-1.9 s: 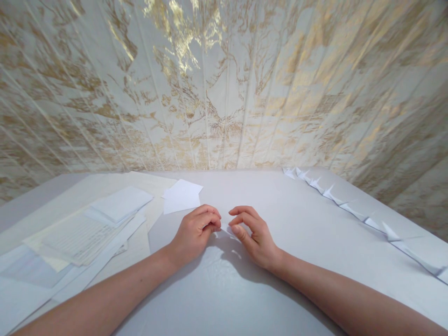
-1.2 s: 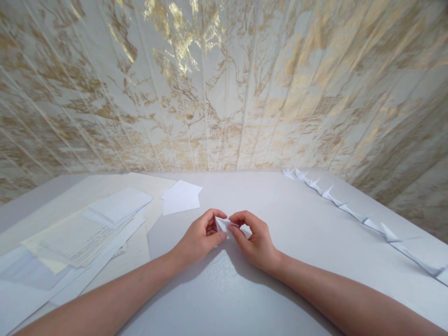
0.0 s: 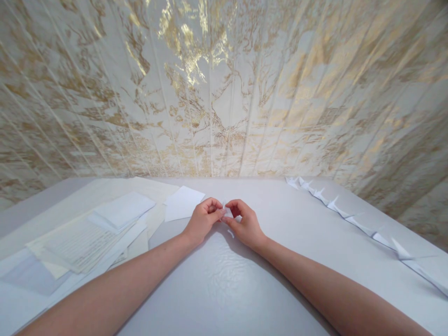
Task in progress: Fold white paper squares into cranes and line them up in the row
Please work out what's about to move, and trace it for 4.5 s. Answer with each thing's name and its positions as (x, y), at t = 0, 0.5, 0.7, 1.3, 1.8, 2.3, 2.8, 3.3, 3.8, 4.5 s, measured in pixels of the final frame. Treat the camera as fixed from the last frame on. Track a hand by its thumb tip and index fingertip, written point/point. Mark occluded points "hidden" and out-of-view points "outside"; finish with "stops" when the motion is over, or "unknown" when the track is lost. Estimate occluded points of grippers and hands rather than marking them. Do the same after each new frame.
left hand: (227, 211)/(222, 210) (225, 212)/(221, 210) (226, 211)/(220, 209) (227, 212)/(221, 210) (225, 206)/(221, 212) (223, 203)/(218, 211) (222, 204)/(218, 211) stops
right hand: (224, 217)/(226, 209) (230, 211)/(229, 210) (229, 213)/(227, 210) (228, 212)/(226, 208) (228, 217)/(223, 215) (229, 217)/(223, 215) (229, 218)/(223, 215) (229, 217)/(223, 216) stops

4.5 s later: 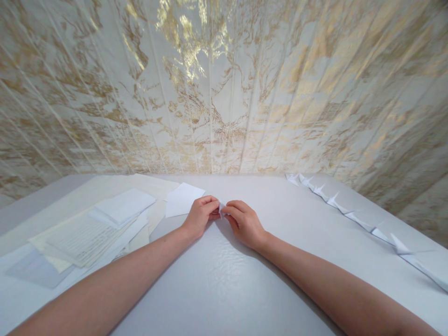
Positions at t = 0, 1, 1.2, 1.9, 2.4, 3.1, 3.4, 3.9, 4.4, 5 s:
left hand: (222, 203)/(220, 208) (224, 204)/(222, 207) (223, 204)/(221, 206) (228, 219)/(227, 203) (224, 207)/(222, 202) (216, 207)/(222, 208) (216, 205)/(219, 207) (217, 205)/(213, 206) (225, 208)/(223, 208) (223, 207)/(220, 211)
right hand: (229, 213)/(220, 213) (231, 212)/(223, 213) (230, 212)/(224, 214) (230, 210)/(226, 208) (232, 211)/(225, 201) (229, 211)/(222, 197) (230, 207)/(225, 203) (229, 209)/(228, 208) stops

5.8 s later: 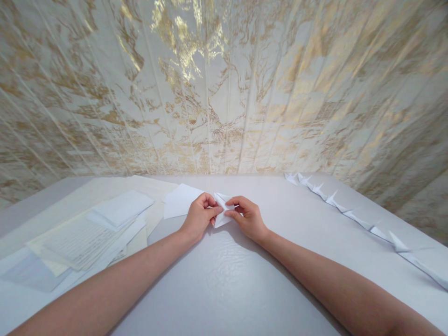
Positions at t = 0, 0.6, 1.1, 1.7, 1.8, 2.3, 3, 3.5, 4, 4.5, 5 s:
partly folded white paper crane: (223, 211) (229, 203) (225, 201) (223, 205) (223, 206) (222, 214) (224, 208) stops
left hand: (224, 208)/(215, 206) (224, 214)/(229, 206) (221, 211)/(222, 213) (220, 206)/(218, 208) (220, 206)/(216, 202) (217, 208)/(220, 210) (218, 207)/(216, 208) (218, 208)/(222, 210) (219, 208)/(220, 214) (216, 208)/(218, 212) (220, 210)/(223, 213)

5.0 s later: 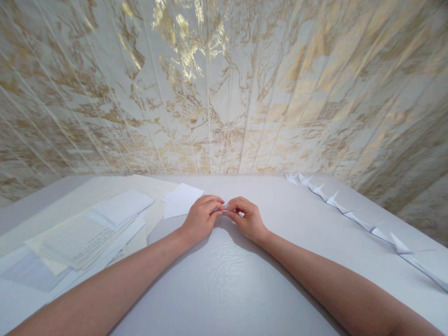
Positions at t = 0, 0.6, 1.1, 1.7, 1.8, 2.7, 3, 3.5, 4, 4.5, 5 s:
left hand: (220, 209)/(223, 213) (226, 206)/(220, 205) (222, 208)/(216, 198) (221, 207)/(214, 199) (221, 206)/(214, 199) (218, 207)/(218, 207) (226, 212)/(223, 208) (219, 205)/(220, 213) (226, 210)/(223, 208) (227, 207)/(222, 212) (222, 209)/(232, 206)

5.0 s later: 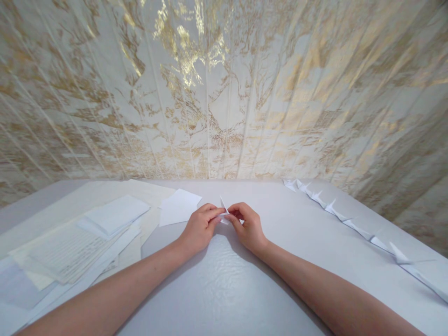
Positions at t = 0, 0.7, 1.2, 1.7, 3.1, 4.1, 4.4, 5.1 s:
left hand: (220, 217)/(230, 214) (220, 220)/(226, 221) (216, 220)/(220, 211) (219, 219)/(224, 219) (221, 220)/(219, 225) (220, 219)/(222, 222) (218, 218)/(222, 224) (215, 220)/(222, 228)
right hand: (227, 214)/(227, 215) (230, 215)/(227, 221) (227, 220)/(220, 217) (230, 218)/(226, 221) (230, 218)/(226, 223) (226, 218)/(227, 220) (227, 217)/(227, 221) (227, 221)/(225, 225)

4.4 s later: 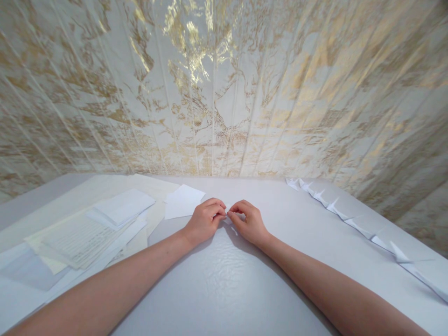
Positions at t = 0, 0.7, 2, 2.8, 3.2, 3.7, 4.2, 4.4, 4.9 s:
partly folded white paper crane: (227, 217) (227, 211) (226, 216) (227, 212) (228, 215) (228, 209) (227, 209) (227, 205) (224, 206)
left hand: (222, 213)/(226, 219) (219, 214)/(226, 222) (222, 215)/(224, 212) (223, 212)/(226, 214) (224, 213)/(225, 217) (218, 209)/(221, 215) (222, 211)/(224, 218) (217, 208)/(222, 216) (218, 208)/(219, 197)

